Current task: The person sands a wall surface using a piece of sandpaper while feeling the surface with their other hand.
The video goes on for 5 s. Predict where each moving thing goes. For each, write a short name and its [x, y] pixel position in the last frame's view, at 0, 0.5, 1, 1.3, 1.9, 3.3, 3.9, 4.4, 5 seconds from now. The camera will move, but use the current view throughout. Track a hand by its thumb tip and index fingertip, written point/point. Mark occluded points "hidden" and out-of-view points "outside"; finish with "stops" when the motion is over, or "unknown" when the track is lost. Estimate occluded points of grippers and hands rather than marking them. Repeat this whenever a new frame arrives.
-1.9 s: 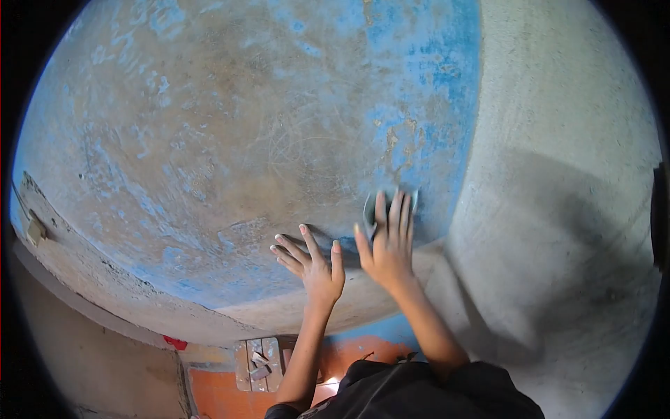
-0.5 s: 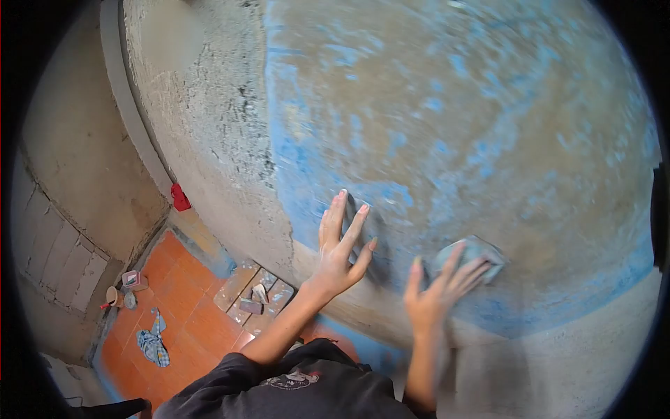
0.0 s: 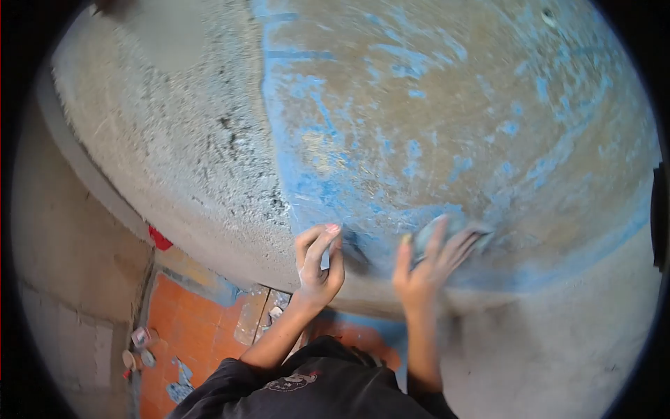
folded pale blue sandpaper: [448, 238] [507, 247] [509, 274] [519, 275] [560, 278] [565, 276] [553, 257] [421, 245] [468, 252]
left hand: [333, 242]/[334, 227] [376, 256]/[370, 222] [408, 268]/[390, 231] [456, 274]/[435, 241] [516, 290]/[514, 262] [517, 292]/[514, 266] [423, 277]/[418, 245] [355, 276]/[348, 245] [358, 276]/[352, 244]
right hand: [404, 242]/[439, 215] [462, 242]/[503, 224] [478, 271]/[508, 260] [501, 280]/[524, 266] [542, 282]/[559, 268] [547, 282]/[567, 266] [514, 260]/[549, 243] [385, 266]/[407, 232] [419, 257]/[454, 235]

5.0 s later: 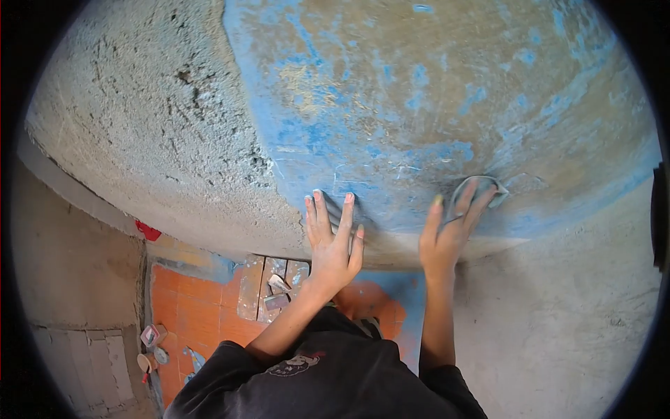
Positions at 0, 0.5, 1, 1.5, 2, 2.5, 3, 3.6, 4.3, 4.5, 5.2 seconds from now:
folded pale blue sandpaper: [476, 196] [444, 220] [504, 229] [554, 220] [553, 178] [529, 178] [474, 198] [501, 194] [497, 203] [487, 203] [488, 199]
left hand: [357, 232]/[348, 197] [384, 229]/[358, 192] [438, 236]/[423, 200] [519, 240]/[521, 208] [566, 223]/[568, 200] [541, 211]/[535, 172] [492, 199]/[466, 191] [514, 191]/[501, 182] [514, 203]/[492, 193] [510, 201]/[484, 196] [510, 200]/[485, 188]
right hand: [423, 204]/[459, 178] [405, 227]/[438, 207] [484, 227]/[507, 216] [535, 228]/[553, 210] [543, 211]/[545, 197] [511, 234]/[515, 217] [568, 213]/[566, 201] [566, 221]/[559, 211] [572, 229]/[566, 219] [586, 222]/[586, 208] [574, 216]/[571, 203]

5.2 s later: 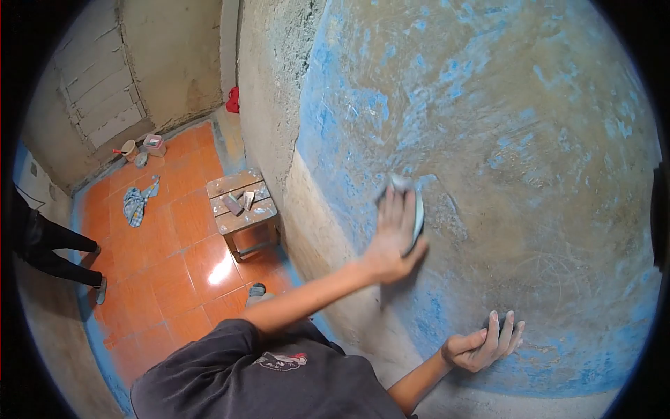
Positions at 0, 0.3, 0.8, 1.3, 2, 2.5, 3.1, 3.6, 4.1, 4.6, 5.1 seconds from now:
folded pale blue sandpaper: [402, 207] [382, 230] [351, 182] [345, 185] [351, 111] [417, 177] [420, 299] [426, 300] [436, 275] [400, 212] [352, 160]
left hand: [426, 241]/[405, 192] [406, 258]/[388, 215] [376, 203]/[358, 163] [361, 210]/[350, 171] [384, 140]/[354, 98] [443, 225]/[428, 162] [430, 322]/[433, 282] [433, 328]/[434, 287] [447, 311]/[449, 264] [424, 241]/[404, 194] [374, 186]/[354, 145]
right hand: [487, 333]/[494, 313] [470, 305]/[477, 287] [417, 218]/[425, 204] [396, 186]/[428, 173] [446, 268]/[480, 265] [480, 333]/[512, 336] [484, 356]/[513, 364] unknown

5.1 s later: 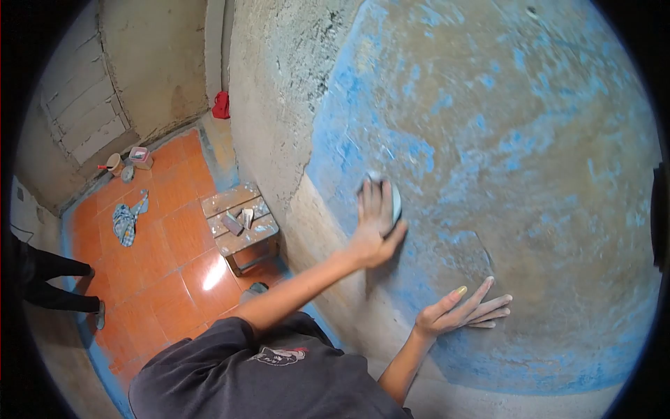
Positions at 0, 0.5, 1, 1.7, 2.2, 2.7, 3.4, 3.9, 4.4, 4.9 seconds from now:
folded pale blue sandpaper: [381, 201] [347, 150] [352, 143] [346, 176] [344, 148] [371, 174] [423, 319] [424, 315] [409, 290] [394, 224]
left hand: [405, 228]/[383, 185] [370, 182]/[356, 141] [375, 177]/[365, 137] [365, 202]/[349, 163] [367, 173]/[348, 138] [395, 201]/[371, 158] [435, 336]/[425, 302] [436, 333]/[426, 303] [428, 305]/[408, 273] [418, 248]/[394, 209]
right hand: [461, 292]/[491, 280] [408, 219]/[450, 219] [378, 218]/[418, 218] [405, 261]/[443, 259] [421, 254]/[459, 252] [455, 280]/[486, 277] [498, 347]/[517, 336] stops

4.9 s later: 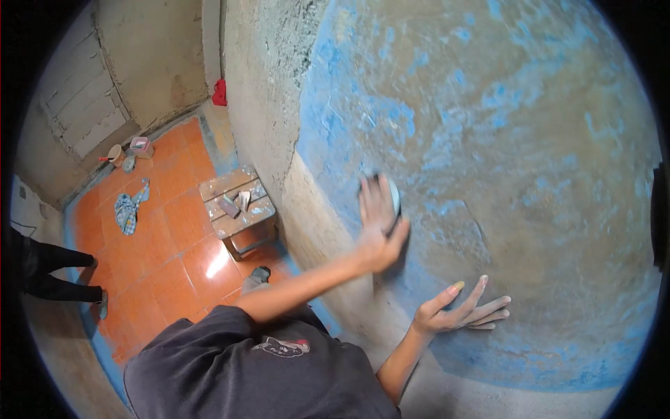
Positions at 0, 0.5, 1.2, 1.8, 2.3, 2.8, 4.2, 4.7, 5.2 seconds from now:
folded pale blue sandpaper: [380, 196] [349, 119] [378, 143] [391, 211] [382, 237] [373, 232] [450, 334] [466, 351] [517, 365]
left hand: [406, 223]/[380, 180] [376, 149]/[354, 101] [356, 193]/[397, 147] [366, 219]/[394, 236] [336, 156]/[363, 173] [347, 163]/[380, 166] [444, 305]/[473, 287] [456, 311]/[478, 294] [453, 306]/[474, 288]

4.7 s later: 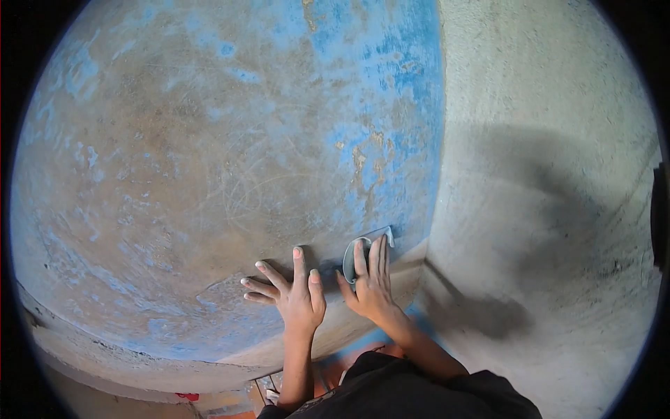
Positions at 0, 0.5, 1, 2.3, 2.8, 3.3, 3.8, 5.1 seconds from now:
folded pale blue sandpaper: [366, 255] [380, 197] [377, 169] [358, 137] [361, 161] [350, 166] [389, 168] [301, 292]
left hand: [313, 275]/[297, 251] [312, 274]/[294, 253] [311, 274]/[294, 252] [303, 285]/[292, 265] unknown
right hand: [338, 270]/[360, 233] [346, 230]/[369, 182] [345, 215]/[364, 156] [319, 186]/[344, 120] [318, 210]/[341, 142] [308, 215]/[338, 145] [345, 205]/[371, 146] [284, 311]/[288, 283]

